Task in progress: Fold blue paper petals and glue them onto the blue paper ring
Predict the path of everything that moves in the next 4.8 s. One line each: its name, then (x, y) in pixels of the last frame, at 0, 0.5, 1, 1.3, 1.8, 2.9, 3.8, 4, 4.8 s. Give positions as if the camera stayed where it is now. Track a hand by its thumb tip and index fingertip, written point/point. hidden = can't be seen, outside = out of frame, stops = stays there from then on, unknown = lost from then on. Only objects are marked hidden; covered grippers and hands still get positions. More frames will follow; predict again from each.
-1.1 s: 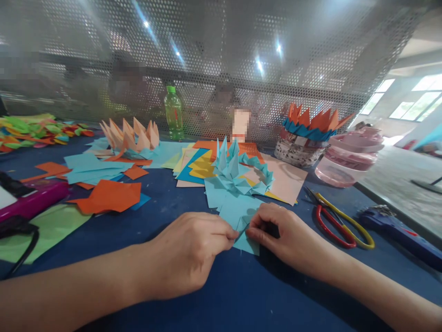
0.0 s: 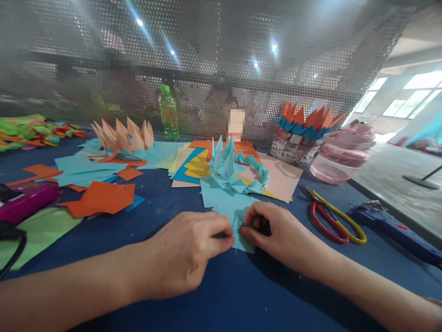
folded light blue paper petal: (239, 231) (240, 231) (240, 230) (243, 228) (248, 227) (253, 190) (233, 182) (231, 183) (213, 167)
dark blue hot glue gun: (394, 229) (394, 229) (394, 229) (394, 229) (394, 229) (394, 229) (394, 229) (387, 221) (379, 195)
left hand: (214, 245)/(235, 248) (211, 249)/(230, 254) (213, 247)/(223, 257) (216, 248)/(220, 261) (225, 250)/(233, 254) (254, 195)/(246, 196) (243, 189)/(229, 194) (239, 186)/(232, 189) (215, 175)/(214, 176)
right hand: (247, 229)/(249, 229) (251, 227)/(249, 223) (240, 228)/(246, 220) (239, 227)/(243, 215) (242, 223)/(248, 211) (251, 211)/(260, 221) (332, 195)/(319, 194) (394, 228)/(397, 222) (378, 207)/(371, 202)

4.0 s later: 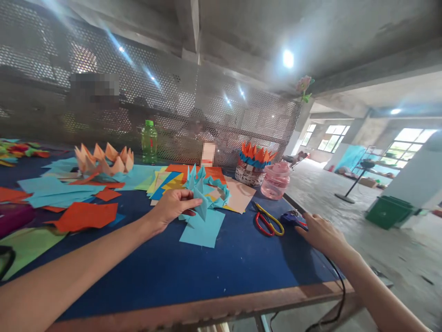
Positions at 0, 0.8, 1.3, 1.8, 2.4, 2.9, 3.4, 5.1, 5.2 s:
folded light blue paper petal: (200, 200) (189, 190) (185, 193) (185, 193) (186, 194) (186, 194) (186, 194) (184, 189) (185, 189)
dark blue hot glue gun: (298, 222) (292, 206) (214, 198) (213, 216) (213, 216) (213, 216) (213, 217) hidden (305, 232)
left hand: (205, 201)/(201, 204) (190, 195)/(189, 196) (185, 196)/(181, 199) (185, 193)/(181, 198) (187, 198)/(182, 202) (187, 197)/(180, 202) (186, 195)/(182, 199) (183, 184)/(181, 188) (184, 183)/(183, 187)
right hand: (298, 225)/(301, 222) (289, 213)/(288, 210) (206, 211)/(207, 208) (207, 225)/(216, 230) stops

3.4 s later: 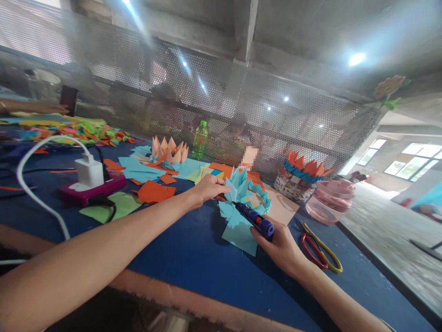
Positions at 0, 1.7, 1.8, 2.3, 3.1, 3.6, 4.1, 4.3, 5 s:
folded light blue paper petal: (233, 190) (233, 185) (235, 185) (244, 179) (269, 200) (277, 206) (270, 234) (267, 236) (267, 243)
light blue paper ring with petals: (250, 195) (250, 195) (250, 195) (250, 191) (258, 225) (261, 228) (257, 226) (256, 231) (253, 236)
dark blue hot glue gun: (256, 220) hidden (375, 277) (380, 286) stops
left hand: (233, 191)/(230, 194) (233, 179)/(230, 183) (234, 179)/(232, 183) (243, 172)/(241, 178) (270, 197)/(264, 208) (278, 209)/(275, 218) (270, 229)/(267, 238) (265, 232)/(257, 243) unknown

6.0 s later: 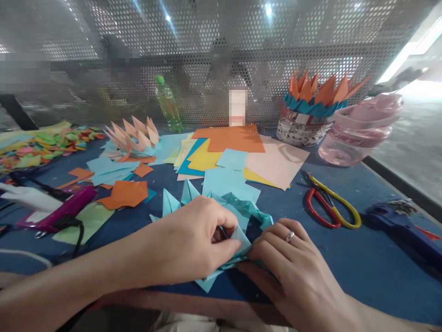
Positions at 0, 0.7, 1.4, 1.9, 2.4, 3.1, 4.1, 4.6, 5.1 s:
folded light blue paper petal: (240, 243) (243, 246) (241, 207) (227, 175) (229, 174) (232, 178) (230, 176) (230, 176) (225, 171)
light blue paper ring with petals: (220, 232) (218, 234) (229, 192) (222, 168) (224, 167) (232, 171) (236, 169) stops
left hand: (234, 243)/(216, 255) (240, 248)/(221, 259) (235, 215)/(236, 211) (217, 188)/(223, 186) (232, 188)/(227, 187) (235, 194)/(221, 199) (228, 192)/(220, 200) (233, 191)/(223, 197) (221, 184)/(220, 189)
right hand: (245, 256)/(256, 267) (241, 257)/(255, 262) (237, 210)/(246, 211) (229, 189)/(236, 190) (229, 189)/(237, 191) (233, 195)/(238, 196) (234, 190)/(238, 195) (234, 192)/(237, 193) (236, 197)/(236, 180)

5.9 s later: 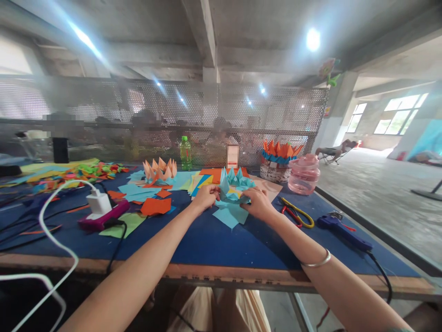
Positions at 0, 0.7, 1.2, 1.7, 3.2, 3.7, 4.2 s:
light blue paper ring with petals: (236, 186) (235, 182) (232, 175) (240, 181) (235, 182) (233, 183) (231, 184)
light blue paper square: (233, 215) (233, 215) (233, 215) (235, 214) (233, 230) stops
left hand: (218, 195)/(222, 193) (230, 190)/(223, 193) (224, 186)/(216, 184) (235, 215)/(227, 196) (225, 183)/(220, 194) (225, 199)/(228, 199) (224, 198)/(229, 196)
right hand: (242, 205)/(240, 200) (241, 200)/(238, 199) (235, 198)/(232, 196) (241, 197)/(241, 190) (238, 198)/(238, 190) (245, 196)/(240, 188) (241, 202)/(247, 204)

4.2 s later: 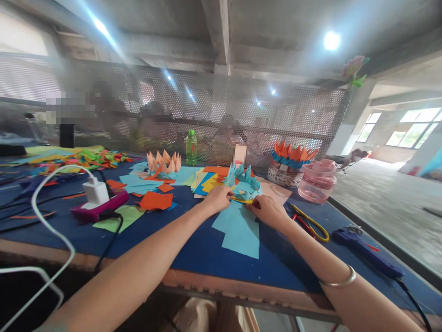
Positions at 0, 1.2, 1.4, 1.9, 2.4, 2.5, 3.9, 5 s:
light blue paper square: (241, 203) (239, 202) (240, 198) (240, 193) (242, 187) (238, 192) stops
left hand: (229, 198)/(234, 197) (237, 197)/(226, 201) (235, 192)/(232, 197) (231, 183)/(232, 187) (237, 190)/(234, 192) (237, 189)/(234, 191) (240, 187)/(241, 194) (243, 195)/(243, 190)
right hand: (247, 204)/(254, 207) (249, 202)/(243, 199) (250, 200)/(246, 195) (253, 194)/(251, 195) (256, 188)/(255, 189) (251, 191)/(251, 193) (248, 191)/(250, 196) (249, 189)/(254, 200)

